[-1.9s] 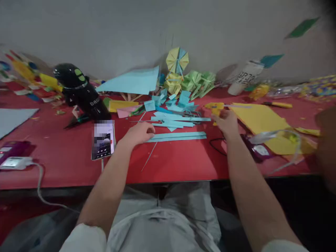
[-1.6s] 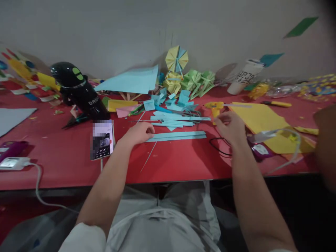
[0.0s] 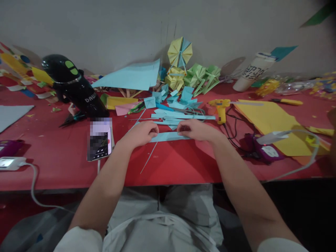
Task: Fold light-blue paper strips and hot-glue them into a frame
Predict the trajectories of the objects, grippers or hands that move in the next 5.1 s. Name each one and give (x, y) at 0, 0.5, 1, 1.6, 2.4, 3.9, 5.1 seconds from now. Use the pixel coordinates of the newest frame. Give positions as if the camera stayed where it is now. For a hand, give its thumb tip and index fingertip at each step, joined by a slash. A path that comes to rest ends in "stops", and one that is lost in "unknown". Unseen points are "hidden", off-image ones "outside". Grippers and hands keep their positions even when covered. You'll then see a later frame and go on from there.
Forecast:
left hand: (155, 134)/(157, 135) (154, 135)/(158, 136) (153, 139)/(158, 140) (158, 149)/(161, 142) (164, 155)/(165, 142) (154, 157)/(155, 142) (158, 157)/(160, 143)
right hand: (180, 133)/(179, 134) (187, 134)/(182, 135) (192, 138)/(183, 138) (194, 143)/(185, 145) (177, 150)/(175, 140) (192, 149)/(196, 138) (175, 154)/(168, 140)

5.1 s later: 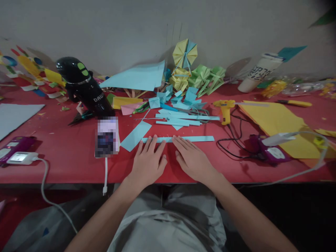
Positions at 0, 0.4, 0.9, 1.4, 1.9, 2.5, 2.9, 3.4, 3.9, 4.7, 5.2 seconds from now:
left hand: (162, 155)/(164, 142) (162, 155)/(164, 141) (162, 155)/(163, 141) (162, 155)/(163, 141) (161, 155)/(161, 140) (161, 155)/(160, 140) (161, 155)/(161, 140) (164, 147)/(162, 142) (162, 120)/(165, 121) (174, 129)/(171, 132) (172, 124)/(170, 128)
right hand: (179, 153)/(172, 139) (194, 151)/(188, 138) (201, 151)/(198, 137) (200, 149)/(199, 136) (202, 148)/(201, 137) (201, 147)/(201, 138) (201, 148)/(199, 138) (195, 144)/(190, 135) (167, 134)/(168, 134) (172, 120)/(175, 122) (170, 120)/(172, 117)

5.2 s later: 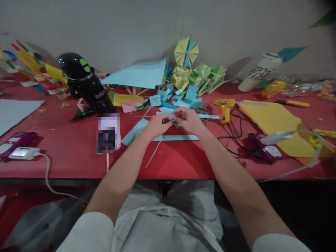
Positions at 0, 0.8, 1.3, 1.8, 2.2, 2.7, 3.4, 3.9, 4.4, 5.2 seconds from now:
small light-blue paper piece: (173, 118) (172, 115) (172, 112) (174, 113) (174, 114) (173, 115) (172, 114) (172, 114) (172, 113) (185, 106)
left hand: (173, 122)/(171, 126) (170, 117)/(170, 120) (167, 113)/(169, 117) (175, 119)/(175, 117) (174, 117)/(175, 114) (171, 117)/(170, 118) (170, 115)/(169, 118) (170, 116)/(169, 118) (170, 115)/(168, 120) (178, 133)/(175, 127)
right hand: (171, 118)/(173, 115) (172, 116)/(172, 114) (174, 113)/(174, 112) (172, 113)/(173, 112) (172, 115)/(173, 113) (171, 116)/(174, 113) (173, 114)/(174, 112) (173, 115)/(173, 112) (174, 113)/(174, 112) (185, 104)/(185, 113)

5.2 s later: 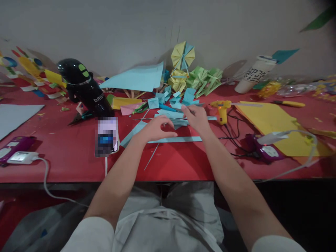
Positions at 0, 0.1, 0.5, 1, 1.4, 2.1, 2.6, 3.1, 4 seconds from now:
long folded light-blue paper strip: (176, 139) (176, 139) (177, 135) (167, 108) (174, 123) (171, 145) (173, 147) (177, 148) (184, 152)
small light-blue paper piece: (183, 108) (185, 106) (186, 106) (191, 102) (175, 114) (169, 128) (166, 124) (169, 126) (168, 122)
left hand: (176, 135)/(174, 129) (179, 142)/(175, 135) (174, 133)/(176, 137) (164, 107)/(166, 112) (174, 119)/(172, 122) (170, 116)/(165, 119) (165, 113)/(162, 115) (165, 115)/(164, 110) (166, 113)/(165, 111)
right hand: (182, 107)/(182, 115) (183, 105)/(182, 109) (185, 104)/(185, 104) (193, 96)/(188, 103) (171, 112)/(176, 121) (164, 131)/(173, 134) (164, 125)/(170, 130) (165, 126)/(171, 130) (165, 122)/(171, 127)

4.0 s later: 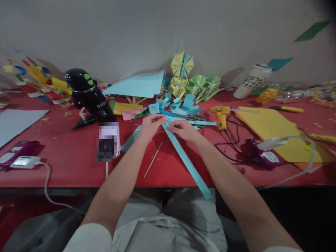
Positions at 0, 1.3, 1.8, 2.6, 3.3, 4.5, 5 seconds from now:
long folded light-blue paper strip: (184, 157) (176, 144) (173, 133) (169, 127) (164, 121) stops
left hand: (166, 119)/(165, 117) (170, 118)/(163, 125) stops
right hand: (165, 127)/(171, 132) (165, 127)/(173, 133) (166, 125)/(174, 132) (166, 123)/(175, 131) (167, 124)/(173, 131) (171, 118)/(175, 128) (168, 127)/(172, 132)

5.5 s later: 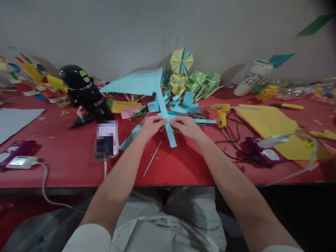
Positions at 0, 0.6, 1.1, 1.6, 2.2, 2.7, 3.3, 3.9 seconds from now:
long folded light-blue paper strip: (165, 116) (164, 114) (167, 115) (167, 112) (172, 112) stops
left hand: (171, 119)/(166, 124) (169, 119)/(165, 124) (173, 122)/(167, 126) (171, 123)/(169, 123) (173, 124)/(175, 121) (174, 126)/(173, 119) (176, 127)/(172, 119) (176, 129)/(173, 120)
right hand: (168, 122)/(171, 127) (169, 122)/(172, 126) (170, 124)/(172, 129) (171, 124)/(171, 127) (170, 119)/(173, 123) (173, 119)/(173, 123) (174, 120)/(175, 124) (174, 116)/(176, 121)

